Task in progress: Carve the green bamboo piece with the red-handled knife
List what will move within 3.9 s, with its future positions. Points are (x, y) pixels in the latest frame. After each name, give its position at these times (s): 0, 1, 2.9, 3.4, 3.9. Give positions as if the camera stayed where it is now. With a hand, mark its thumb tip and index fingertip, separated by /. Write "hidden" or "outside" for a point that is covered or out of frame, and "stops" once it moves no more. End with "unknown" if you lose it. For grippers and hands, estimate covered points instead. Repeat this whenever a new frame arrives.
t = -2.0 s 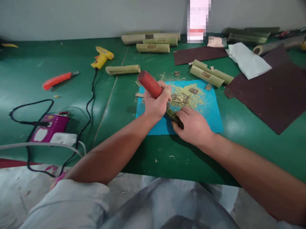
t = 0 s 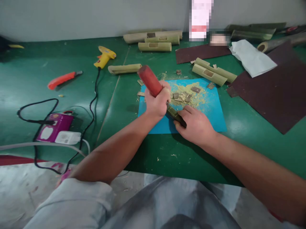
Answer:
red-handled carving knife: (154, 87) (162, 89) (156, 85) stops
left hand: (173, 84)/(166, 100) (176, 87)/(167, 100) (172, 81)/(167, 93) stops

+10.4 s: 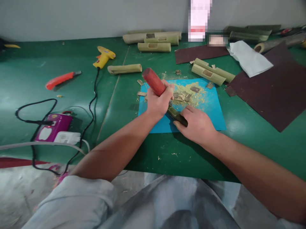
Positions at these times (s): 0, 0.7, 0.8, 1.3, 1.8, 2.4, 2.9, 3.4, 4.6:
red-handled carving knife: (157, 86) (161, 85) (158, 87) (157, 87) (160, 88) (161, 88) (155, 83) (164, 86) (161, 88)

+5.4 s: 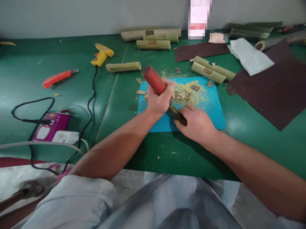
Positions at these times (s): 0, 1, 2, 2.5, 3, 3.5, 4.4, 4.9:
left hand: (175, 80)/(169, 94) (177, 82)/(170, 95) (175, 85)/(169, 96) (176, 82)/(170, 95) (176, 84)/(170, 96) (171, 82)/(169, 95) (178, 87)/(170, 100) (175, 83)/(170, 97)

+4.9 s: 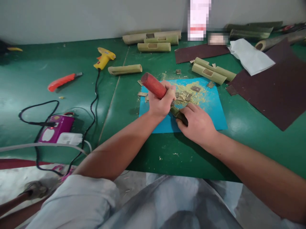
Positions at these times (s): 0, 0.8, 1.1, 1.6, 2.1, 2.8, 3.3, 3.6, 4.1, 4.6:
red-handled carving knife: (158, 89) (157, 87) (164, 85) (159, 88) (162, 88) (155, 86) (155, 87) (164, 86) (156, 87) (154, 87)

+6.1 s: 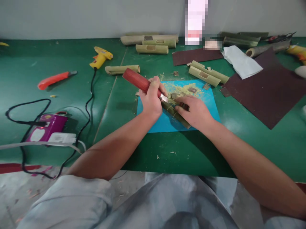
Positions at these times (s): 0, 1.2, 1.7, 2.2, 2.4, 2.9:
red-handled carving knife: (145, 85) (147, 88) (152, 88) (153, 88) (157, 89) (161, 84)
left hand: (152, 73)/(160, 94) (159, 78)/(163, 96) (168, 83)/(168, 97) (170, 83)/(168, 97) (176, 86)/(170, 99) (175, 91)/(169, 101)
right hand: (177, 107)/(173, 101) (180, 101)/(181, 102) (176, 116)/(182, 114) (177, 117)/(180, 114) (176, 118)/(179, 117) (176, 117)/(178, 117)

